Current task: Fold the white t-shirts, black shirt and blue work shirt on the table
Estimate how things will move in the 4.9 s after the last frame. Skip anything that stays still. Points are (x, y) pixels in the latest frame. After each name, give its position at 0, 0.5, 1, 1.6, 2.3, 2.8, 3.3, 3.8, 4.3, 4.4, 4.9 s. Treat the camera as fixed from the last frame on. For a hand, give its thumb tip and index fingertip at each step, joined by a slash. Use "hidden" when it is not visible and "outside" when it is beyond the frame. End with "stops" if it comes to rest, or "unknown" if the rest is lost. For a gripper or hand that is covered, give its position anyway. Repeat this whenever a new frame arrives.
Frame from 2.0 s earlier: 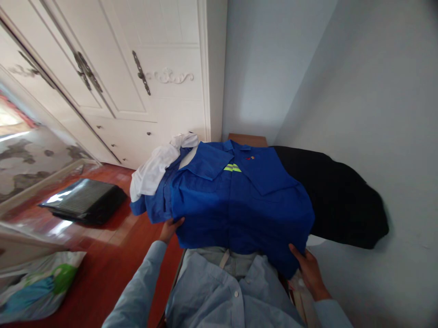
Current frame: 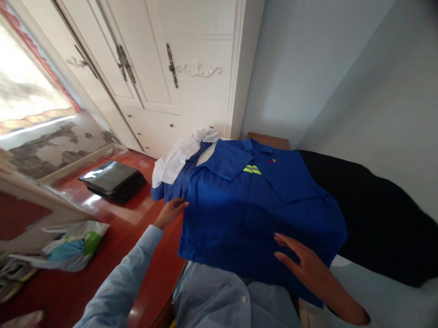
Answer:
blue work shirt: (253, 214) (254, 214) (254, 215) (252, 211) (252, 210) (250, 209) (248, 202) (245, 199) (245, 203) (243, 204) (249, 204)
left hand: (190, 205)/(187, 203) (191, 183)/(189, 188) (191, 175)/(191, 187) (198, 168)/(196, 170) (199, 167)/(199, 166) (203, 163)/(206, 158) (216, 166)/(217, 163) stops
right hand: (277, 253)/(275, 236) (218, 196)/(212, 182) (221, 199)/(218, 185) (206, 194)/(205, 178) (208, 197)/(205, 179) (209, 185)/(205, 174) (221, 148)/(222, 142) (215, 158)/(215, 152) (216, 158)/(218, 150) (218, 161)/(220, 153) (273, 195)/(272, 180)

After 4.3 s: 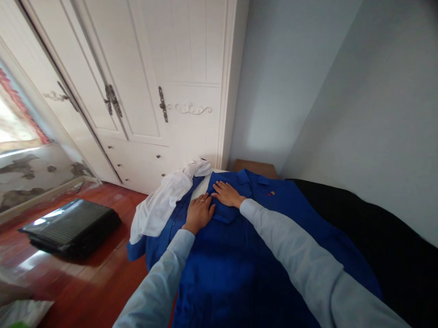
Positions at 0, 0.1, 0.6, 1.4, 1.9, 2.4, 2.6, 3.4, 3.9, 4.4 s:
blue work shirt: (250, 248) (249, 249) (256, 250) (254, 252) (253, 250) (249, 239) (248, 240) (251, 246) (257, 258) (250, 253)
left hand: (214, 205)/(212, 198) (214, 205)/(212, 198) (213, 206)/(211, 198) (227, 206)/(221, 195) (230, 207)/(223, 196) (229, 207)/(223, 196) (229, 207)/(223, 196) (230, 208)/(223, 196) (225, 201)/(225, 200) (199, 298)/(190, 274)
right hand: (212, 194)/(213, 185) (215, 198)/(216, 188) (285, 240)/(278, 218) (300, 277)/(294, 252) (257, 193)/(256, 180) (254, 180)/(256, 177) (250, 176)/(252, 174) (256, 193)/(251, 184) outside/(321, 320) outside

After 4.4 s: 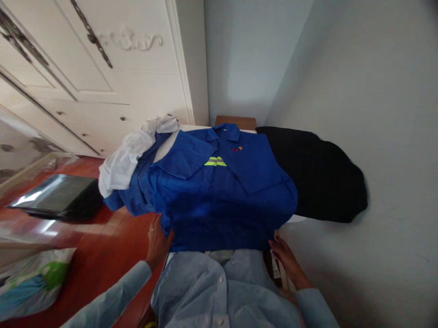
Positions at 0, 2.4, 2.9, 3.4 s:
blue work shirt: (219, 193) (224, 163) (225, 165) (220, 161)
left hand: (172, 225)/(164, 212) (184, 113)/(183, 120) (184, 120)/(180, 118) (219, 137)/(218, 131)
right hand: (269, 238)/(267, 234) (278, 121)/(281, 123) (275, 128)/(279, 126) (216, 137)/(218, 131)

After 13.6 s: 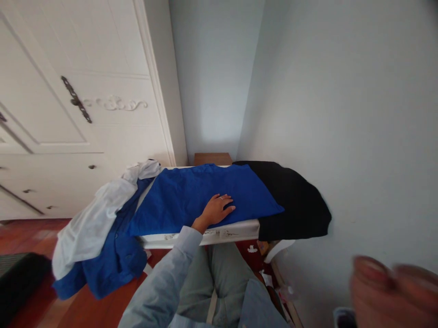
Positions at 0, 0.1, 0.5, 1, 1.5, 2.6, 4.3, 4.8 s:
blue work shirt: (209, 198) (209, 198) (209, 198) (209, 198) (206, 201) (243, 208) (281, 199) (281, 193)
left hand: (234, 207)/(234, 201) (234, 207)/(234, 201) (236, 231)/(237, 215) (234, 227)/(238, 222) (152, 243)/(150, 244) (181, 184)/(178, 179) (246, 168)/(243, 161) (257, 197)/(254, 186)

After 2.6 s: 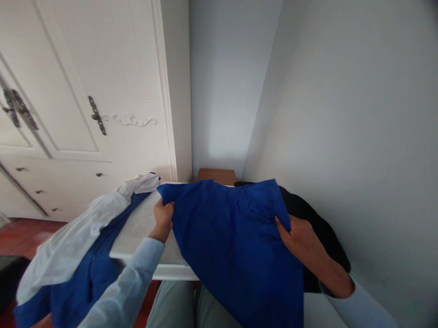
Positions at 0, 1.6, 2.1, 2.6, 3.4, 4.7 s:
blue work shirt: (236, 246) (287, 235) (285, 229) (263, 211) stops
left hand: (175, 204)/(173, 198) (248, 191)/(246, 184) (257, 229)/(256, 214) (261, 250)/(264, 228) (260, 248)/(264, 226) (242, 246)/(245, 232)

